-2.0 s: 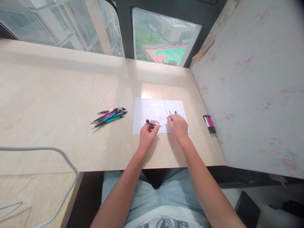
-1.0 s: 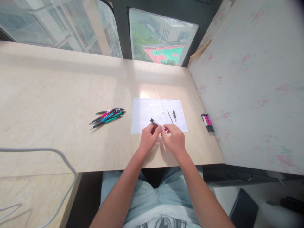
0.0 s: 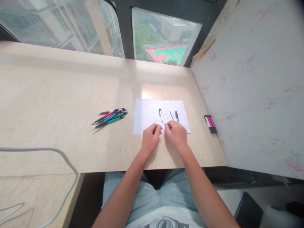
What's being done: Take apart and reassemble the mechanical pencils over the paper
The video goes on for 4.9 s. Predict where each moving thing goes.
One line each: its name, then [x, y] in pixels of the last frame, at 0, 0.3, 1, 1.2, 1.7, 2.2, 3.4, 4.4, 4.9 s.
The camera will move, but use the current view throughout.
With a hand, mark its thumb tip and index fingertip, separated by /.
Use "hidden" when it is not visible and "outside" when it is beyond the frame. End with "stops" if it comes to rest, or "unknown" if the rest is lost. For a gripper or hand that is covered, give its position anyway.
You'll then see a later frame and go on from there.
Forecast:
white pencil barrel with black clip: [161, 115] [161, 115] [161, 115] [161, 115] [161, 115] [160, 115] [157, 126] stops
left hand: [160, 127]/[162, 131] [165, 132]/[165, 136] [166, 134]/[165, 138] [166, 134]/[166, 138] [165, 132]/[165, 137] [161, 130]/[163, 134] [160, 125]/[162, 126] stops
right hand: [166, 124]/[167, 129] [172, 133]/[174, 141] [172, 133]/[173, 141] [172, 133]/[174, 142] [175, 132]/[174, 139] [161, 119]/[164, 117] [172, 119]/[169, 117] [168, 115]/[165, 115] [163, 117]/[161, 115]

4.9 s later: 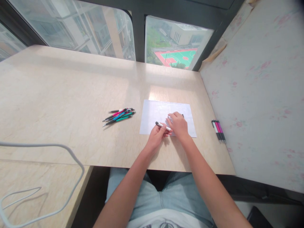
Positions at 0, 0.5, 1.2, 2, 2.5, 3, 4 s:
white pencil barrel with black clip: [162, 127] [163, 126] [162, 125] [162, 125] [161, 125] [162, 126] [151, 122]
left hand: [166, 125]/[166, 127] [168, 128]/[167, 128] [166, 127]/[166, 125] [166, 127]/[165, 125] [165, 127]/[165, 126] [165, 128]/[165, 127] [154, 122]/[153, 122]
right hand: [169, 119]/[168, 117] [169, 117]/[168, 119] [174, 129]/[172, 129] [171, 128]/[169, 128] [171, 129]/[168, 128] [169, 130]/[168, 130] [182, 127]/[181, 123]

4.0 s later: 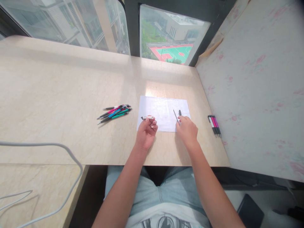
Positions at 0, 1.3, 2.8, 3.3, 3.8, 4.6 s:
white pencil barrel with black clip: [148, 118] [151, 119] [161, 123] [157, 121] stops
thin dark refill tube: [176, 117] [168, 126] [174, 128] [170, 126] stops
left hand: [150, 119]/[150, 119] [156, 121]/[155, 119] [166, 125]/[166, 124] [161, 124]/[162, 123] [161, 124]/[162, 122] [159, 122]/[160, 121]
right hand: [179, 123]/[178, 119] [176, 131]/[174, 132] [176, 128]/[175, 134] [174, 128]/[172, 128] [174, 127]/[172, 129] [181, 120]/[178, 116]

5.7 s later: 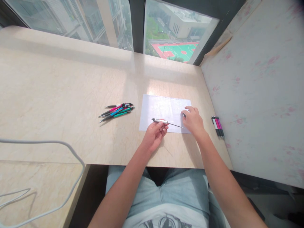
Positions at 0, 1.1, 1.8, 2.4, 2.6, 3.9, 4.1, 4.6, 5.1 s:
black pencil grip with tip: [184, 115] [184, 115] [184, 115] [184, 115] [184, 115] [183, 116] [184, 117] [193, 127] [186, 128]
right hand: [186, 117]/[181, 115] [188, 129]/[189, 128] [182, 129]/[181, 129] [182, 129]/[182, 128] [182, 129]/[181, 128] [187, 119]/[186, 121] [188, 121]/[187, 121] [200, 131]/[199, 128] [194, 131]/[192, 129]

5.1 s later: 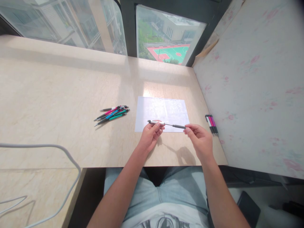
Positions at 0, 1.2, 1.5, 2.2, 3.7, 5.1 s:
white pencil barrel with black clip: [156, 123] [158, 124] [158, 124] [160, 125] [160, 125] [188, 119]
black pencil grip with tip: [179, 127] [173, 128] [172, 127] [174, 130] [174, 130] [183, 133]
left hand: [161, 123]/[161, 123] [164, 125]/[164, 125] [164, 125]/[164, 124] [166, 126]/[166, 126] [167, 127]/[166, 126] [173, 131]/[173, 135]
right hand: [186, 129]/[185, 127] [180, 127]/[179, 136] [179, 129]/[178, 125] [180, 128]/[179, 137] [179, 130]/[179, 139] [189, 120]/[185, 118]

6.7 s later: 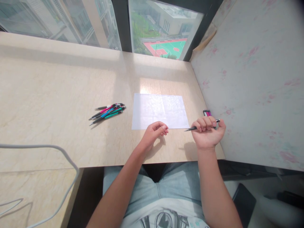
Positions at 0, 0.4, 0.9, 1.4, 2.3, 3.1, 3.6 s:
white pencil barrel with black clip: [212, 123] [213, 123] [213, 123] [210, 119] [203, 117] [189, 93] [188, 94]
black pencil grip with tip: [192, 129] [192, 129] [192, 129] [194, 126] [198, 122] [180, 95] [179, 95]
right hand: [224, 120]/[214, 128] [224, 120]/[214, 129] [225, 119]/[215, 128] [215, 117]/[215, 117] [208, 110]/[201, 121] [178, 90]/[179, 96] [178, 91]/[178, 97]

